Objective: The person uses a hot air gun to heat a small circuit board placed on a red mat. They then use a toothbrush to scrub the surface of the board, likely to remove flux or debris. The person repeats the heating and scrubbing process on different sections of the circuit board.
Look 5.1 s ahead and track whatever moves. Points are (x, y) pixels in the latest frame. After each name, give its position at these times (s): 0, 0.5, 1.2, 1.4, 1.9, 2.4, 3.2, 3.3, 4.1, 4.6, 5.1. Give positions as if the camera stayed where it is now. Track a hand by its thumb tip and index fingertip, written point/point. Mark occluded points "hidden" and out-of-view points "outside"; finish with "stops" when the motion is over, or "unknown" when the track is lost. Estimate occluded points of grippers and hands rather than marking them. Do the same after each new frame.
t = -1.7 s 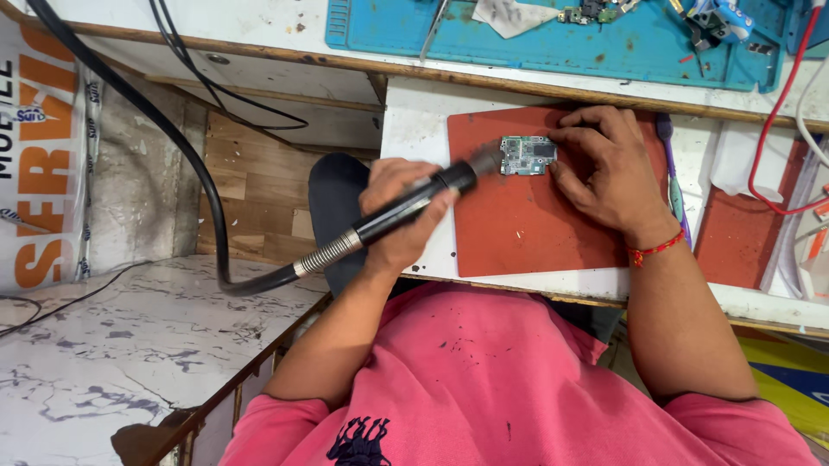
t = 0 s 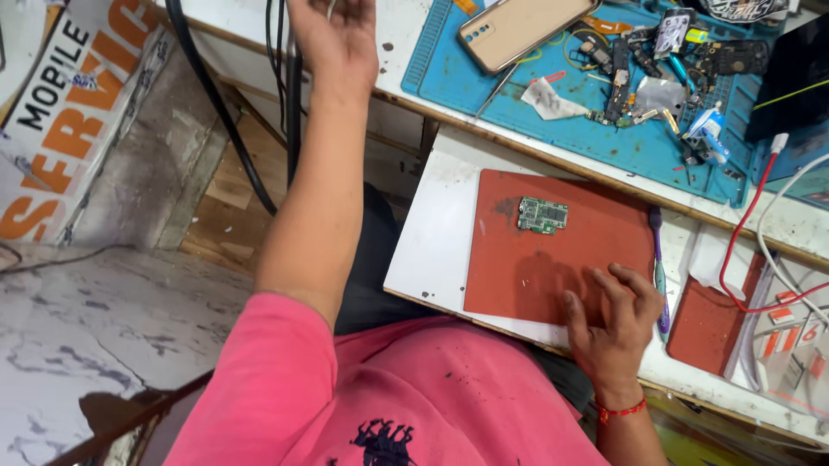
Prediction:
purple and teal toothbrush: (659, 269) (673, 259) (570, 249) (566, 234) (576, 247) (575, 225) (535, 232) (557, 220) (534, 239) (543, 246) (534, 244)
right hand: (573, 293)/(598, 274) (663, 274)/(686, 265) (579, 277)/(571, 245) (575, 273)/(566, 239) (595, 258)/(583, 230) (582, 275)/(570, 225) (568, 258)/(550, 216) (564, 260)/(544, 219) (566, 265)/(545, 223) (566, 278)/(545, 232) (560, 277)/(540, 231)

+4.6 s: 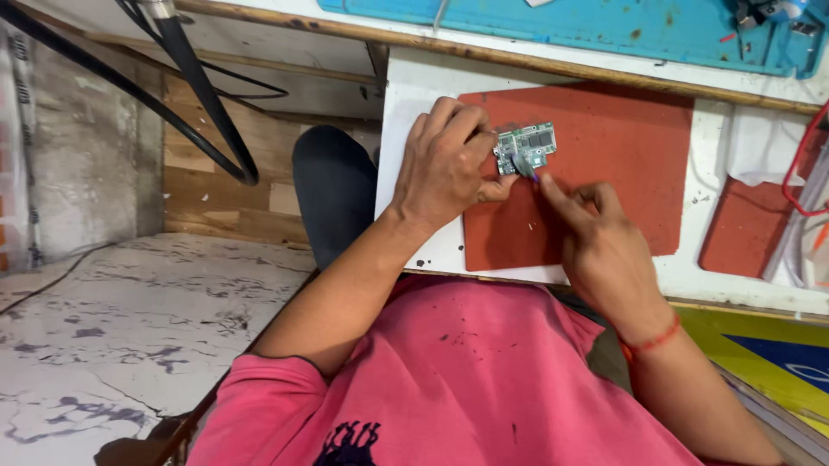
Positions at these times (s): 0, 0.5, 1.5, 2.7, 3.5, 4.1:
purple and teal toothbrush: (539, 185) (528, 183) (557, 144) (527, 165) (525, 156) (561, 132)
left hand: (504, 179)/(489, 147) (501, 172)/(489, 132) (509, 176)/(498, 136) (507, 164)/(498, 126) (509, 171)/(493, 136) (512, 169)/(500, 132)
right hand: (571, 218)/(539, 168) (563, 217)/(532, 168) (581, 194)/(550, 149) (568, 199)/(537, 155) (568, 191)/(543, 143) (585, 197)/(558, 150)

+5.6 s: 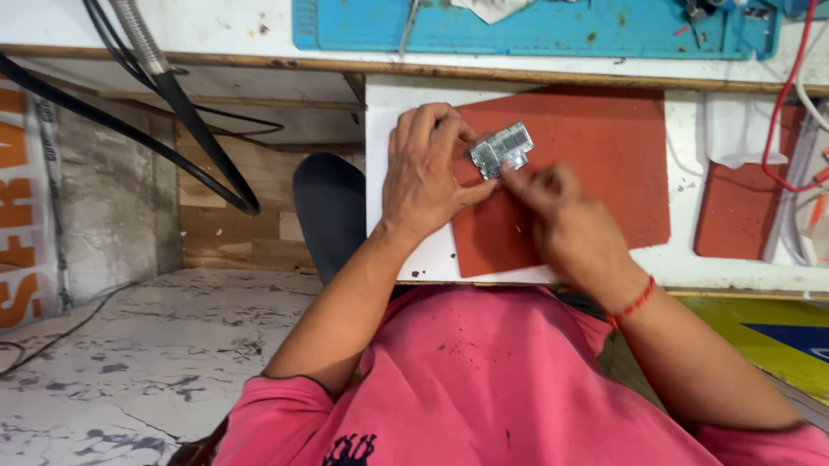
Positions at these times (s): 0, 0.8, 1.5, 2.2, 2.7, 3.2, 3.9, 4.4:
purple and teal toothbrush: (505, 173) (538, 132) (527, 143) (509, 158) (506, 167) (527, 149) (533, 139) (549, 138)
left hand: (491, 187)/(470, 142) (490, 181)/(476, 146) (495, 180)/(475, 150) (493, 182)/(475, 141) (491, 183)/(474, 123) (489, 178)/(471, 147) stops
right hand: (551, 200)/(521, 158) (558, 197)/(524, 150) (554, 185)/(526, 141) (554, 191)/(522, 145) (550, 195)/(514, 154) (555, 195)/(519, 151) (558, 194)/(522, 153) (570, 196)/(534, 150)

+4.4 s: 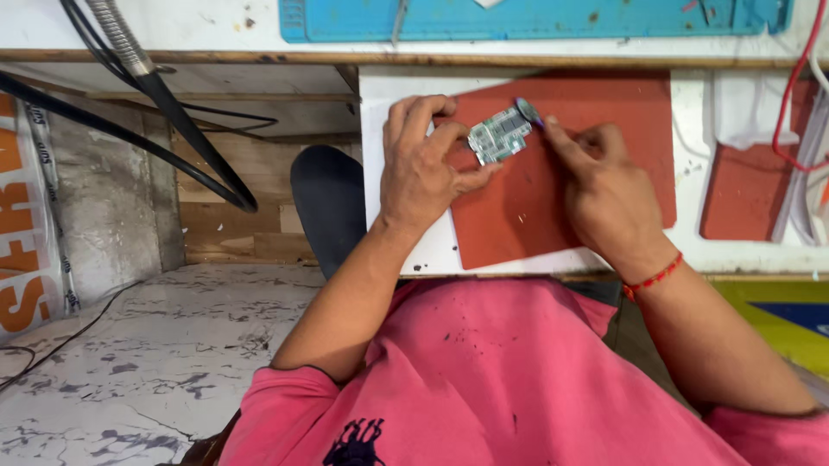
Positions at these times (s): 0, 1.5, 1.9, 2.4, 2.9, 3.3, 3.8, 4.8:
purple and teal toothbrush: (543, 127) (528, 128) (515, 147) (526, 127) (504, 157) (485, 151) (538, 124) (495, 155)
left hand: (486, 172)/(463, 140) (481, 171)/(467, 131) (487, 179)/(461, 146) (489, 177)/(458, 138) (484, 176)/(462, 126) (484, 184)/(461, 120) (484, 175)/(466, 132) (484, 171)/(463, 121)
right hand: (567, 185)/(529, 140) (553, 181)/(516, 141) (546, 184)/(515, 139) (549, 178)/(515, 140) (545, 187)/(512, 144) (541, 201)/(497, 155) (563, 183)/(525, 137) (542, 178)/(503, 140)

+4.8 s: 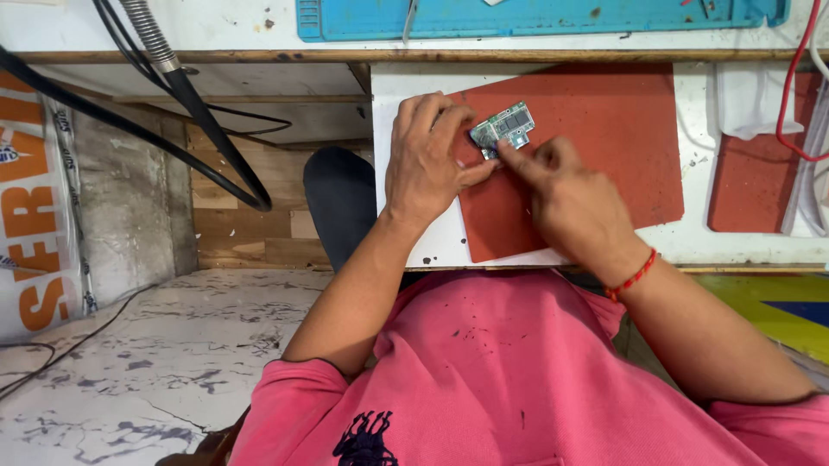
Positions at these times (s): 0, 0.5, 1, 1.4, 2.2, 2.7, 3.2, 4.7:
purple and teal toothbrush: (501, 150) (519, 119) (484, 137) (526, 129) (501, 163) (504, 170) (504, 163) (550, 126)
left hand: (491, 165)/(471, 116) (491, 167)/(468, 113) (490, 172)/(466, 112) (485, 166)/(467, 130) (491, 172)/(465, 138) (487, 173)/(469, 139) (487, 171)/(470, 139) (501, 166)/(477, 116)
right hand: (548, 172)/(509, 135) (544, 167)/(512, 126) (537, 180)/(499, 140) (559, 178)/(518, 136) (554, 194)/(517, 149) (555, 195)/(514, 157) (553, 196)/(514, 154) (570, 174)/(547, 132)

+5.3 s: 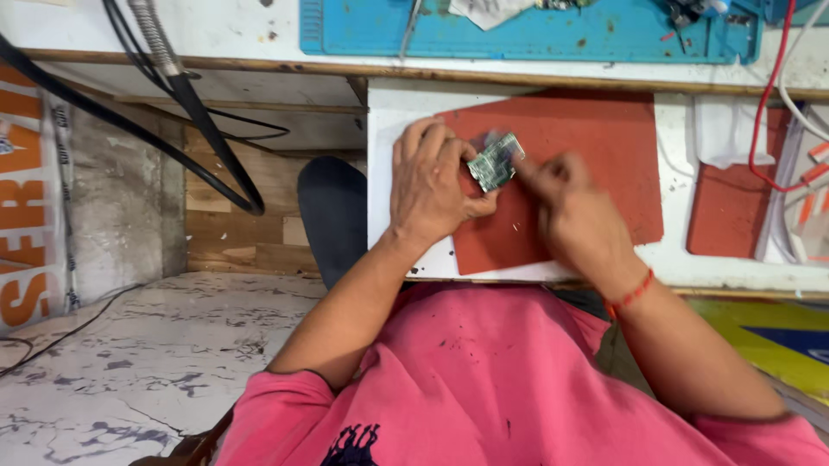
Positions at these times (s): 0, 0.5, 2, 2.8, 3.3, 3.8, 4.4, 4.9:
purple and teal toothbrush: (514, 160) (507, 170) (503, 188) (538, 175) (529, 168) (523, 188) (529, 171) (532, 154)
right hand: (547, 189)/(520, 153) (546, 202)/(514, 164) (549, 213)/(515, 176) (569, 225)/(536, 180) (555, 217)/(523, 179) (564, 210)/(531, 171) (549, 208)/(518, 167) (553, 206)/(520, 169)

